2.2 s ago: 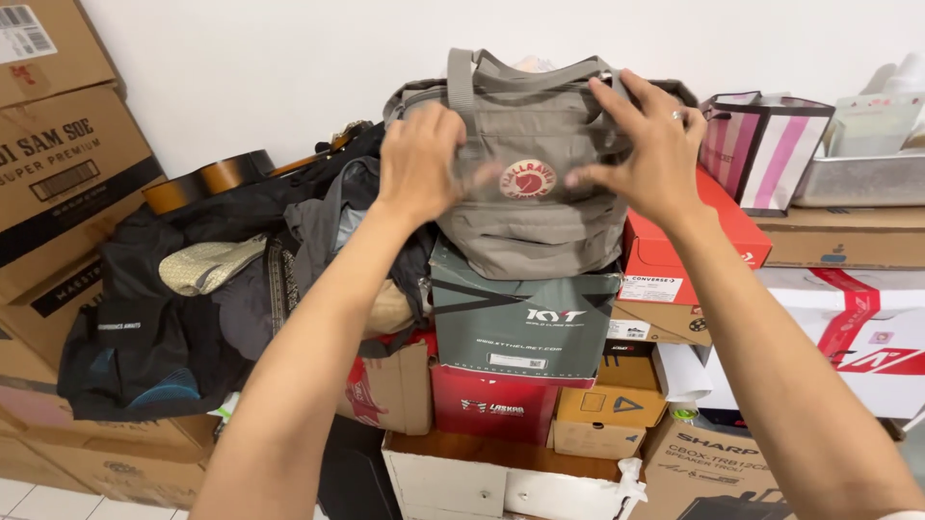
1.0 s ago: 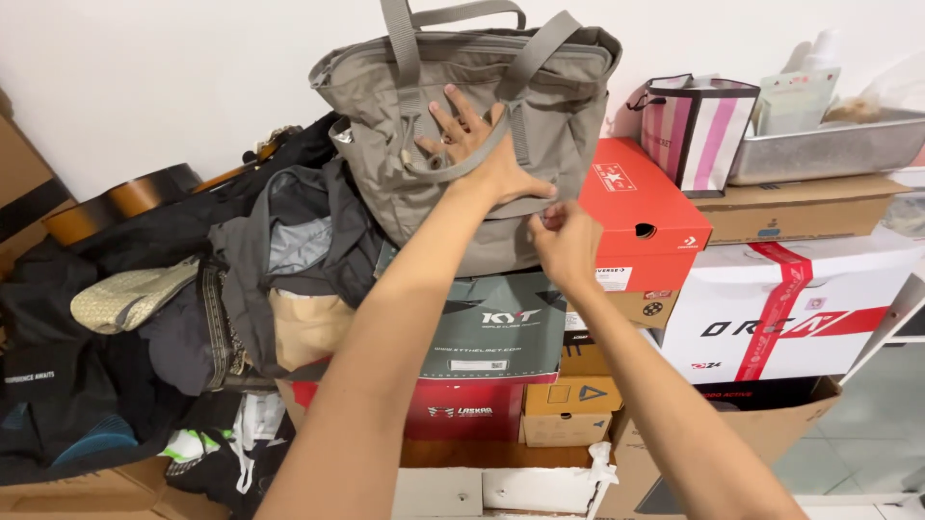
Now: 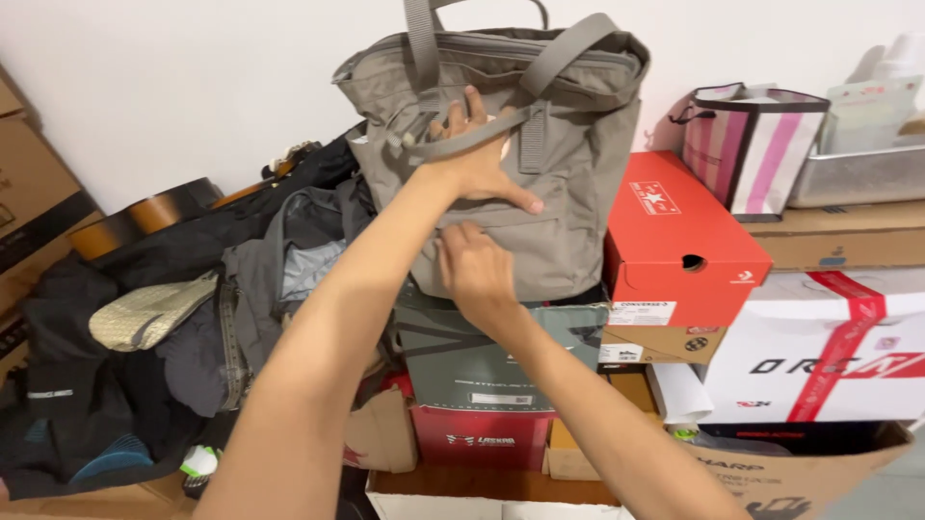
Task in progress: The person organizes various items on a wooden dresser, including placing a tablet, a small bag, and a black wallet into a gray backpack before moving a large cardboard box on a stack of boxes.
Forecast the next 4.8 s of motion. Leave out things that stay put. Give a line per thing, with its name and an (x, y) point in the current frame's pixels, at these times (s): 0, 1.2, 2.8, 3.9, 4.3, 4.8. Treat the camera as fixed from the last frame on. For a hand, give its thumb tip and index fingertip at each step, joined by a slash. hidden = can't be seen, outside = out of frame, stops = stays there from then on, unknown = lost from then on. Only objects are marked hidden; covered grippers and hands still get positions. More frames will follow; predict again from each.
gray Fjallraven backpack: (499, 162) (482, 162) (704, 101) (506, 173) (505, 192) (502, 190)
left hand: (538, 212)/(523, 105) (467, 224)/(485, 154) (456, 32)/(431, 26) (412, 34)/(384, 41) (429, 106)/(407, 106) (413, 69)/(379, 60)
right hand: (442, 243)/(451, 246) (567, 130)/(633, 143) unknown

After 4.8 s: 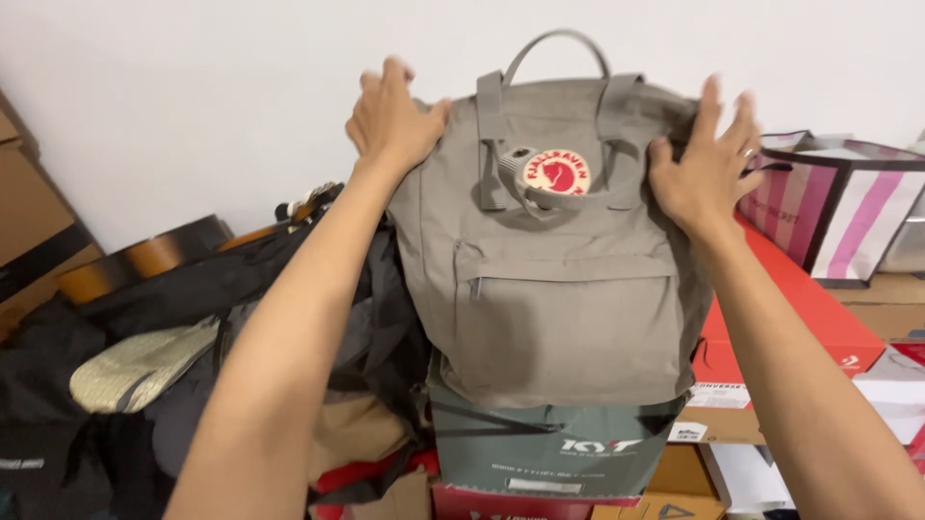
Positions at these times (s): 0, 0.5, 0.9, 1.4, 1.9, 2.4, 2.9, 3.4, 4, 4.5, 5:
gray Fjallraven backpack: (552, 243) (569, 236) (582, 212) (569, 213) (573, 230) (574, 211) (571, 218) (588, 235) stops
dark gray fabric bag: (369, 311) (369, 311) (369, 311) (369, 311) (369, 311) (369, 311) (369, 311) (338, 347) (315, 342) (291, 365) (289, 379)
left hand: (451, 104)/(413, 93) (454, 88)/(437, 111) (515, 170)/(501, 92) (488, 220)/(453, 150) (505, 314)/(463, 179) (454, 300)/(472, 221) (487, 355)/(467, 244) (355, 285)/(346, 257) (276, 298)/(271, 278) (371, 284)/(364, 283) (363, 264)/(362, 300)
right hand: (659, 145)/(710, 82) (488, 361)/(550, 230) (512, 264)/(563, 188) (522, 269)/(570, 170) (544, 297)/(628, 223) (550, 372)/(596, 232) (560, 350)/(580, 246) (558, 252)/(603, 262) (421, 270)/(416, 249) (406, 205)/(403, 196) (399, 237)/(409, 218)

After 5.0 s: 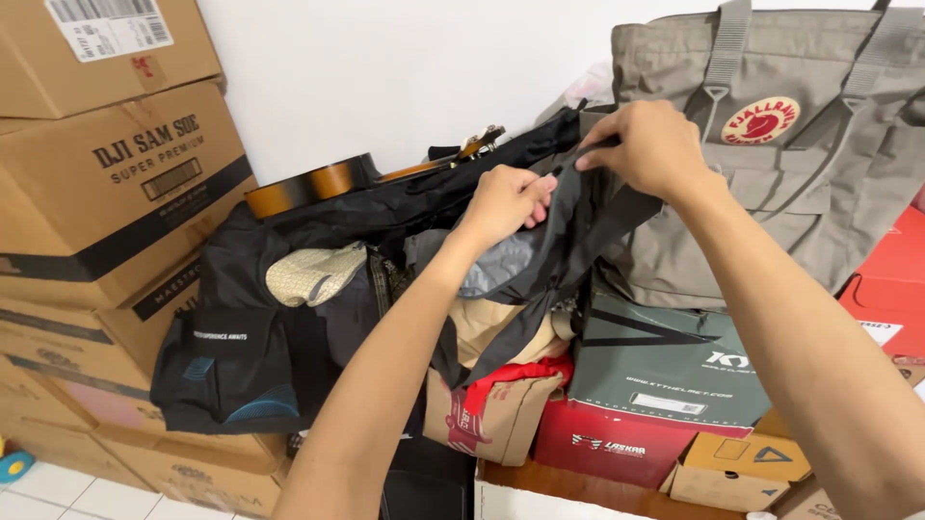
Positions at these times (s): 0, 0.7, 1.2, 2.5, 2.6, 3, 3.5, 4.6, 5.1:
dark gray fabric bag: (535, 246) (510, 236) (522, 218) (512, 233) (509, 231) (511, 240) (509, 227) (506, 231) (524, 237)
clear bag of cotton swabs: hidden hidden hidden (552, 292) (552, 292) (552, 292) (552, 292) (552, 287) (534, 224)
left hand: (551, 180)/(543, 212) (415, 229)/(421, 257) (445, 193)/(434, 150) (500, 223)/(491, 223) (495, 215)/(485, 201) (510, 240)/(512, 228) (482, 210)/(471, 210) (486, 216)/(481, 216) (569, 220)/(576, 223)
right hand: (579, 162)/(586, 147) (606, 117)/(624, 122) (594, 140)/(613, 81) (553, 183)/(561, 174) (561, 204)/(565, 197) (571, 253)/(565, 244) (557, 330)/(577, 296) (565, 320)/(589, 316) (575, 264)/(593, 251)

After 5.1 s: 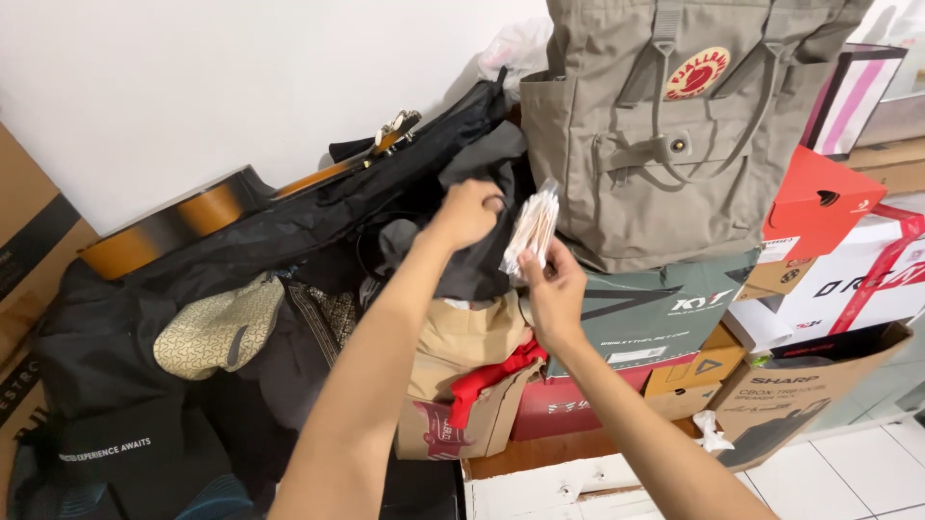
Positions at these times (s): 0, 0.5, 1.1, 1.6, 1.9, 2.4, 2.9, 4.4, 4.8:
dark gray fabric bag: (470, 231) (474, 257) stops
clear bag of cotton swabs: (532, 231) (529, 219) (495, 232) (524, 208) (553, 211) (641, 249) (844, 261) outside outside
left hand: (502, 200)/(507, 201) (519, 186)/(505, 179) (500, 213)/(478, 201) (480, 203)/(476, 198) (493, 214)/(490, 204) (568, 188)/(561, 194) (732, 199)/(720, 195) (849, 75)/(834, 76) (838, 39)/(832, 44)
right hand: (525, 247)/(538, 229) (542, 223)/(549, 205) (523, 180)/(517, 180) (558, 145)/(552, 147) (574, 146)/(573, 147) (645, 180)/(643, 183) (739, 200)/(742, 192) (855, 80)/(854, 79) (891, 55)/(886, 54)

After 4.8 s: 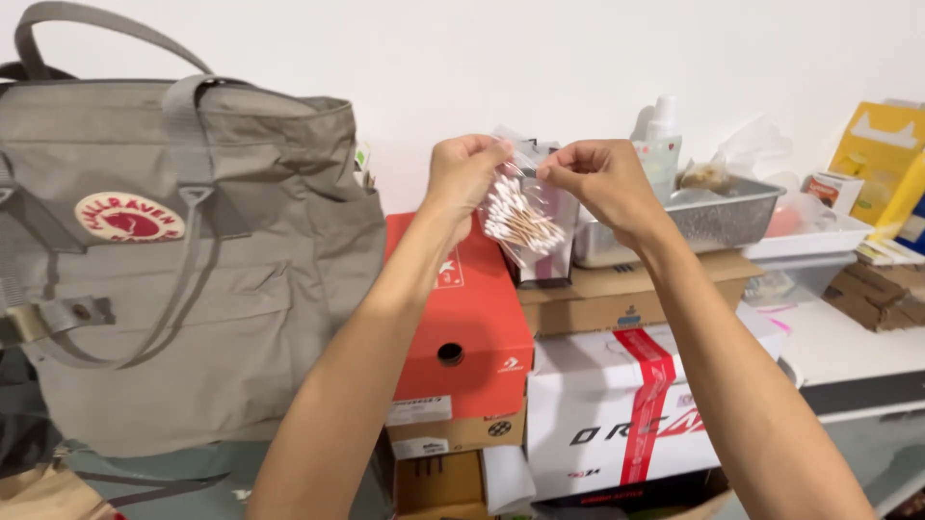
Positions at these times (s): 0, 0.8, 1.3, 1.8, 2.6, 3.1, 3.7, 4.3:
clear bag of cotton swabs: (526, 209) (517, 101) (549, 88) (526, 103) (520, 126) (504, 151) (525, 109) (499, 109)
pink and white striped bag: (546, 238) (546, 238) (538, 207) (543, 204) (534, 216) (529, 214) (539, 204) (536, 201)
left hand: (509, 147)/(510, 152) (472, 61)/(470, 58) (516, 180)/(513, 160) (548, 180)/(508, 197) (510, 239)/(505, 230) (497, 214)/(495, 202) (524, 208)/(511, 226) (523, 228)/(498, 200)
right hand: (538, 173)/(536, 170) (543, 105)/(557, 98) (566, 90)/(578, 72) (543, 115)/(542, 98) (544, 132)/(542, 124) (535, 162)/(537, 162) (556, 115)/(549, 112) (528, 101)/(523, 106)

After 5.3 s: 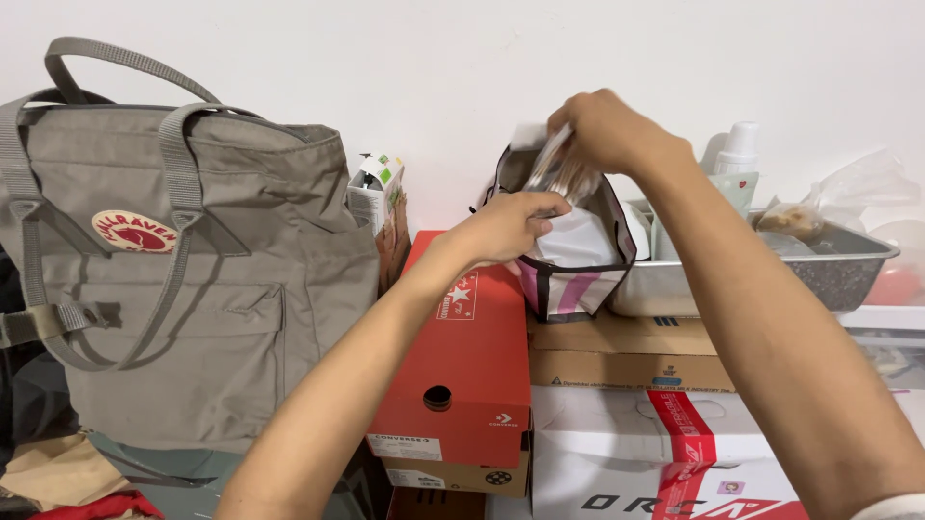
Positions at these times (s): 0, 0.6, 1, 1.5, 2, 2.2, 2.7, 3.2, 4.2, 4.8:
clear bag of cotton swabs: (564, 170) (572, 189) (577, 190) hidden hidden hidden hidden hidden hidden hidden
pink and white striped bag: (569, 257) (575, 257) (576, 255) (566, 255) (565, 255) (554, 253) (560, 258) (564, 256) (547, 288) hidden
left hand: (546, 221)/(565, 216) (549, 214)/(556, 218) (549, 217)/(548, 216) (543, 202)/(542, 201) (520, 204)/(514, 178) (505, 199)/(499, 173) (556, 179)/(505, 178) (536, 162)/(500, 169) (196, 228)/(208, 208) outside
right hand: (589, 148)/(559, 159) (578, 177)/(565, 179) (576, 184)/(562, 177) (555, 182)/(564, 194) (535, 263)/(576, 174) (545, 259)/(578, 204) (537, 238)/(609, 167) (532, 206)/(601, 141) (291, 237)/(301, 183) outside

